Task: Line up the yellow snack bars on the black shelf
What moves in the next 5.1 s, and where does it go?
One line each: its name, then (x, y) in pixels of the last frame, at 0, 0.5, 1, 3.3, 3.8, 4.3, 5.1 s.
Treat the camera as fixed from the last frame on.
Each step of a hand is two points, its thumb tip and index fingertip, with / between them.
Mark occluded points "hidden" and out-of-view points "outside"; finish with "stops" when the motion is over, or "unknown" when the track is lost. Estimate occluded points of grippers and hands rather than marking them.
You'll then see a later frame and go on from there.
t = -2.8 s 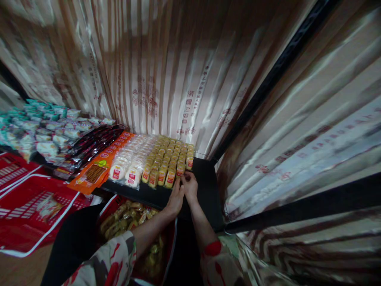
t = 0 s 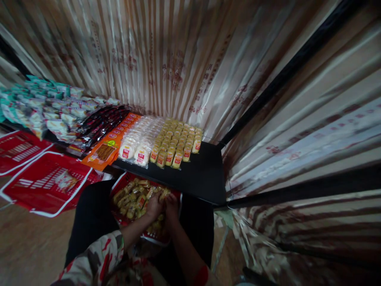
yellow snack bar with red label: (164, 195) (167, 195) (191, 167) (185, 158) stops
yellow snack bar with red label: hidden hidden hidden hidden hidden (162, 202) (175, 200)
left hand: (161, 199)/(162, 192) (161, 200)/(164, 192) (186, 182)/(189, 171) unknown
right hand: (165, 195)/(164, 194) (167, 202)/(169, 195) (192, 171)/(194, 168) (165, 202)/(163, 194) (164, 203)/(160, 196) (166, 202)/(165, 198) (174, 203)/(177, 185)

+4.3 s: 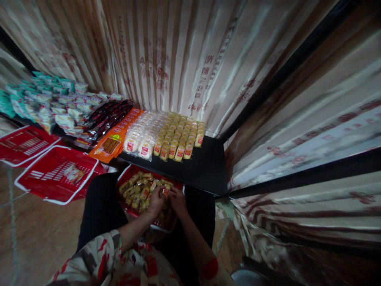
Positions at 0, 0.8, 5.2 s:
yellow snack bar with red label: (166, 193) (179, 190) (188, 152)
right hand: (170, 193)/(168, 189) (178, 192)/(180, 176) (167, 187)/(169, 187)

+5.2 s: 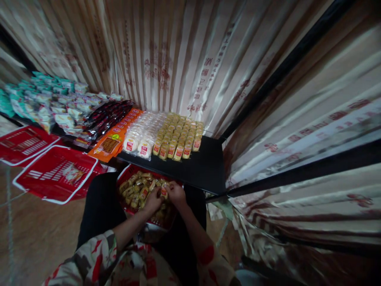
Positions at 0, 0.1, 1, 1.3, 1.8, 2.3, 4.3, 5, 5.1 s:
yellow snack bar with red label: (164, 191) (166, 192) (195, 162) (198, 151) (197, 147) stops
yellow snack bar with red label: hidden hidden hidden hidden hidden hidden (164, 197) (183, 178) (188, 175)
right hand: (166, 186)/(168, 187) (168, 184)/(169, 186) (197, 166)/(196, 162) (201, 154)/(201, 150) (201, 152)/(201, 146) (200, 153)/(200, 145) (167, 196)/(165, 188) (185, 184)/(185, 176) (190, 179)/(191, 171)

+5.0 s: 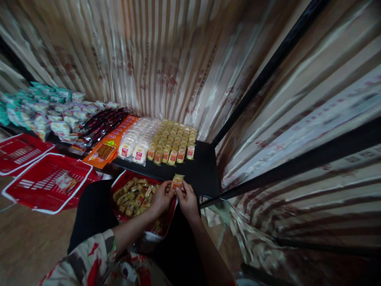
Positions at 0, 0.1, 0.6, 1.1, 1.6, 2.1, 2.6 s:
yellow snack bar with red label: (177, 182) (182, 179) (193, 158) (189, 154) stops
left hand: (174, 190)/(174, 184) (177, 185)/(177, 178) (190, 170)/(192, 162) (190, 165)/(191, 159) (189, 167)/(190, 160) (178, 179)/(183, 176) (150, 235)/(153, 234)
right hand: (178, 188)/(178, 179) (183, 183)/(184, 175) (195, 161)/(197, 155) (192, 157)/(193, 151) (191, 158)/(193, 152) (193, 161)/(197, 156) (159, 215)/(155, 213)

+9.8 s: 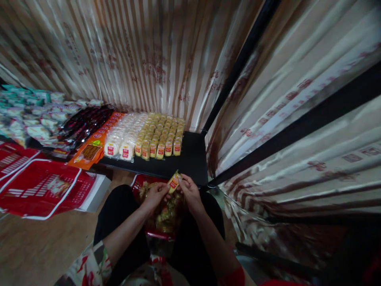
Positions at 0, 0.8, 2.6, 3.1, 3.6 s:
yellow snack bar with red label: (174, 183) (179, 156) stops
left hand: (172, 185)/(170, 189) (174, 165)/(177, 160) (160, 216)/(164, 211) (162, 211)/(163, 206) (162, 206)/(164, 201)
right hand: (179, 179)/(180, 176) (181, 157)/(182, 152) (162, 209)/(162, 205) (164, 207)/(161, 204) (168, 208)/(163, 203)

